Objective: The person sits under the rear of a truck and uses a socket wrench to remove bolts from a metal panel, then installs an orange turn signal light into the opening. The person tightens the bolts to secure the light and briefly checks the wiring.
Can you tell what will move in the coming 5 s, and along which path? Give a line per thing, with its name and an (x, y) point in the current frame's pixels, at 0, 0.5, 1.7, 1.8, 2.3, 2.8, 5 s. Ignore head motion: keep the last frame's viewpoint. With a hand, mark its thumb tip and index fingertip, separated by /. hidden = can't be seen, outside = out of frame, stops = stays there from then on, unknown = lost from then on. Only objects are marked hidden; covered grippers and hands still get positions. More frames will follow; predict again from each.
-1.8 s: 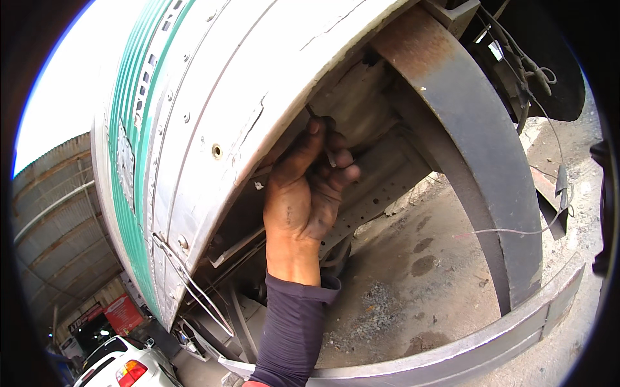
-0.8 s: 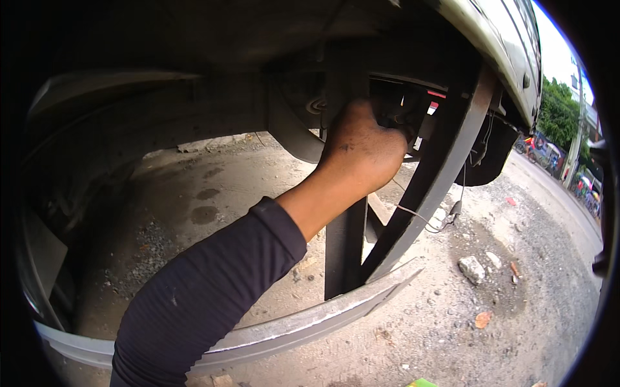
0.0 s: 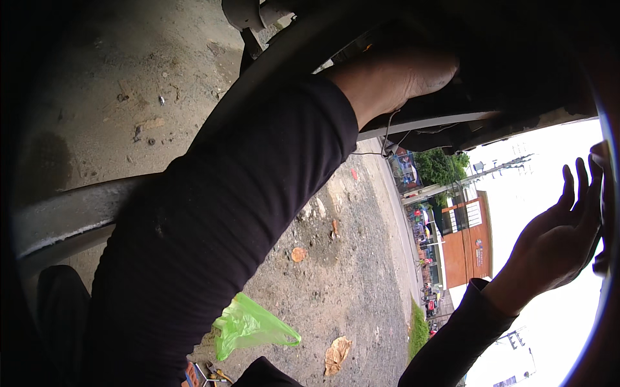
left hand: (472, 88)/(468, 76) (511, 112)/(509, 93) (463, 120)/(464, 87) (453, 123)/(457, 89) (453, 119)/(458, 82) (399, 96)/(407, 77) unknown
right hand: (586, 192)/(584, 158) (580, 141)/(589, 160) unknown

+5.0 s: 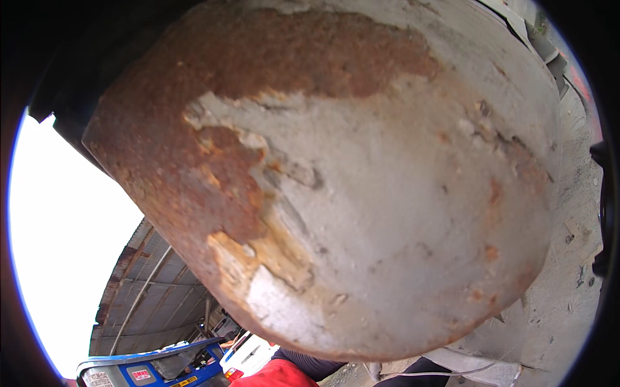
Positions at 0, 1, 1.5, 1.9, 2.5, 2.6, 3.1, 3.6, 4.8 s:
left hand: (331, 283)/(339, 259) (278, 268)/(314, 218) (316, 260)/(330, 217) (330, 266)/(333, 239) (407, 254)/(398, 230) (417, 252)/(403, 233) (426, 253)/(407, 230) (419, 251)/(403, 225) (366, 270)/(402, 186)

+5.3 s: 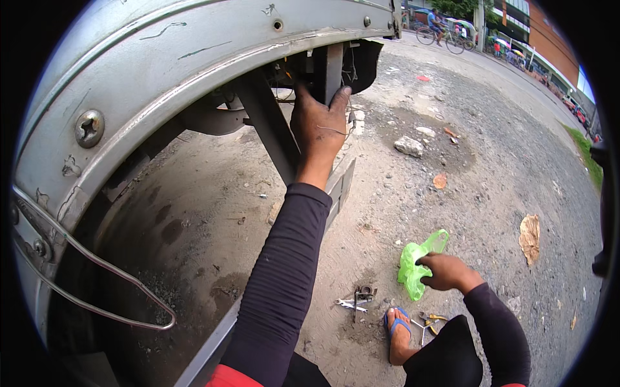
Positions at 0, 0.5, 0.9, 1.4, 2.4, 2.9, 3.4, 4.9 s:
green plastic bag: (415, 266) (415, 266) (415, 266) (415, 266) (413, 272) (416, 271) (424, 268) (420, 278)
rusty L-shaped metal tool: (356, 303) (356, 303) (356, 303) (356, 298) (326, 301) stops
left hand: (349, 91)/(314, 79) (366, 251)/(355, 233) (338, 300)/(334, 296) (351, 301)/(349, 295) (393, 280)/(394, 270) (400, 277)/(405, 260) (412, 281)/(414, 271) (269, 214)/(219, 182)
right hand: (423, 280)/(417, 264) (378, 309)/(374, 301) (406, 310)/(404, 305) (385, 312)/(383, 308) (413, 279)/(416, 276) (411, 276)/(417, 267) (422, 273)/(426, 270) (332, 240)/(326, 225)

